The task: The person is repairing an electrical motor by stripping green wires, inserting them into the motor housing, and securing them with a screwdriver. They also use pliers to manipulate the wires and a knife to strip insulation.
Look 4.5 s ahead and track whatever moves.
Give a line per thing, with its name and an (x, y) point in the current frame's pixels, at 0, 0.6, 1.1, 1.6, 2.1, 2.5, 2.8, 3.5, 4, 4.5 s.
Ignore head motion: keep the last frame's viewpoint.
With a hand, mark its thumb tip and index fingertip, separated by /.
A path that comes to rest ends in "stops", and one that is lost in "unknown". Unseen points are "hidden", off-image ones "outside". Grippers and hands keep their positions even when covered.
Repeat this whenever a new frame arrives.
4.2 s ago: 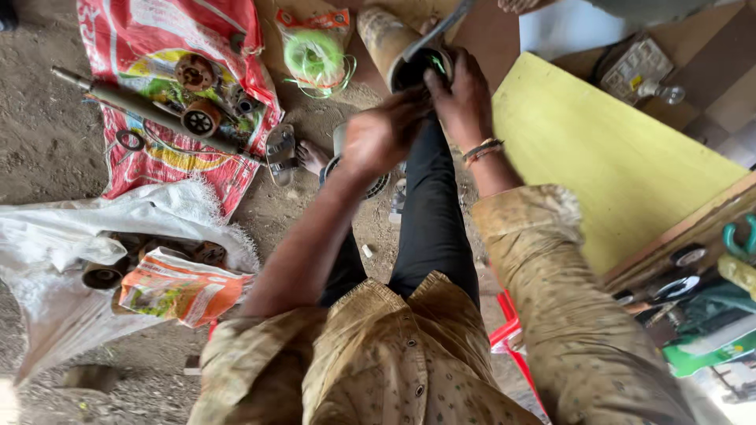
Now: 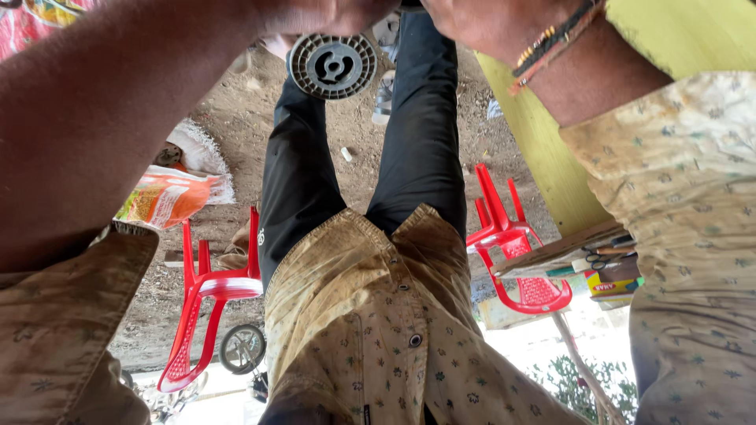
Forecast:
black taped screwdriver-like tool: hidden hidden hidden hidden (725, 243) (725, 243) (696, 200) (611, 72) (515, 49) outside

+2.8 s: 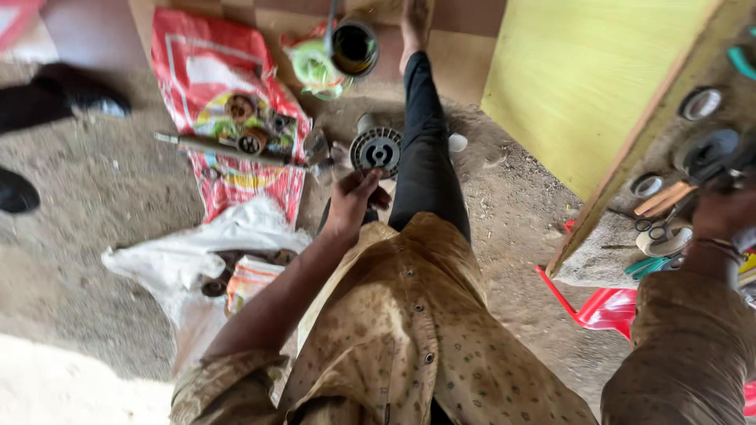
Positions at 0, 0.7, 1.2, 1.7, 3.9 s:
black taped screwdriver-like tool: (661, 136) (502, 78) (449, 95) (460, 60) (402, 105)
left hand: (373, 170)/(384, 174) (320, 136)/(326, 134) (330, 111)/(340, 110) (316, 111)/(329, 112) (341, 96)/(345, 98)
right hand: (718, 175)/(727, 161) (450, 62)/(451, 58) (383, 62)/(386, 51) (390, 51)/(395, 39) (383, 84)/(387, 85)

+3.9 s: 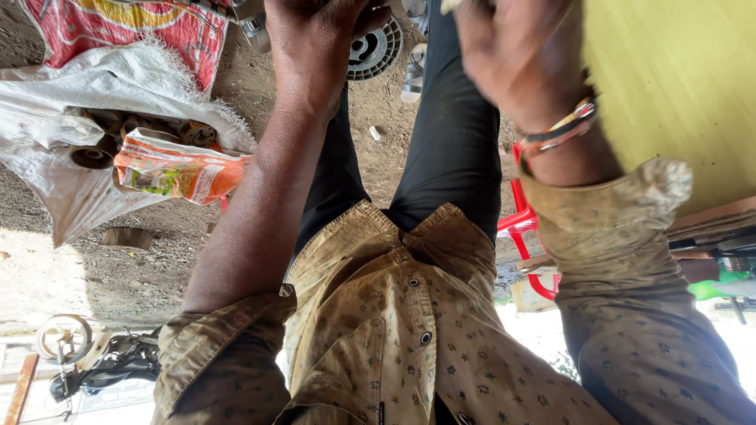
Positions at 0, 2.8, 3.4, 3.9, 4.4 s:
black taped screwdriver-like tool: (450, 6) (475, 76) (430, 92) (446, 83) (422, 75)
right hand: (467, 0)/outside (410, 1)/outside (394, 44)/(403, 5) (405, 25)/outside (400, 39)/(389, 7)

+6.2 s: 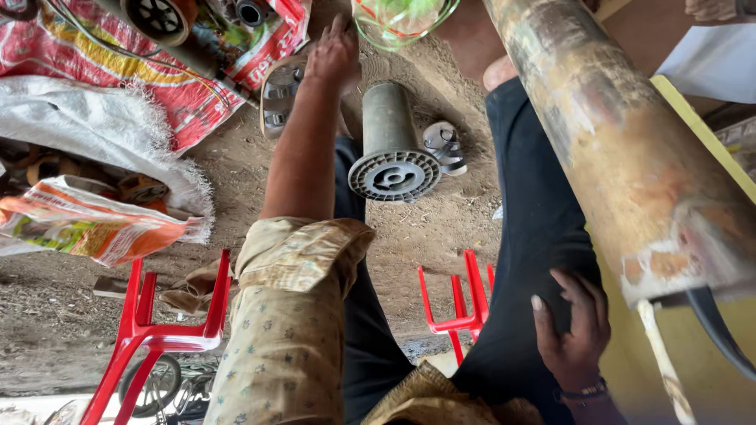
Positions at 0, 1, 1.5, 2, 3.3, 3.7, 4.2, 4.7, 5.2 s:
left hand: (351, 50)/(356, 10) outside outside outside outside outside outside outside outside
right hand: (540, 296)/(557, 273) outside outside outside (665, 391)/outside (677, 392)/(696, 401) (681, 398)/(695, 394) outside outside

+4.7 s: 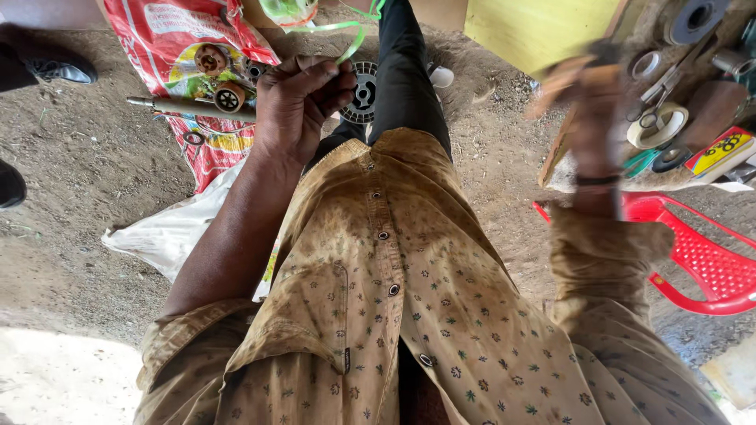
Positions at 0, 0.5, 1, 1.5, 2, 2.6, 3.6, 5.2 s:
orange-handled pliers: (573, 73) (390, 93) (408, 95) (419, 89) outside outside hidden outside
green wire strand: (357, 33) (361, 37) (358, 50) (365, 23) outside outside outside outside
left hand: (328, 66)/(327, 67) (335, 74)/(336, 72) (331, 76)/(330, 78) (326, 73)/(333, 73) (281, 83)/(278, 75) (279, 58)/(262, 32) (288, 24)/(280, 3) (381, 57)/(374, 29)
right hand: (592, 80)/(567, 73) (397, 109)/(394, 78) (409, 113)/(408, 82) (426, 107)/(419, 73) (369, 11)/outside (314, 1)/outside (333, 2)/outside (517, 122)/(553, 75)

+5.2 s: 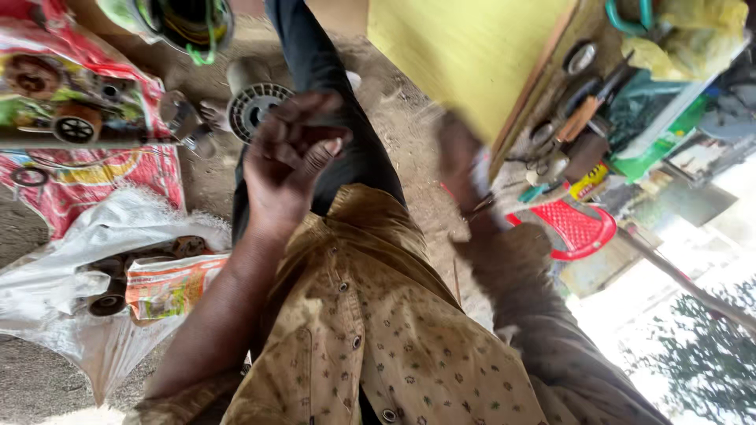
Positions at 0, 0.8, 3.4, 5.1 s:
green wire strand: (207, 41) hidden hidden (175, 108)
left hand: (324, 142)/(314, 116) (196, 62)/(196, 66) (181, 101)/(163, 82) (194, 84)/(197, 84)
right hand: (427, 152)/(451, 115) (237, 64)/(250, 44) (223, 20)/(252, 31) (223, 54)/(230, 53)

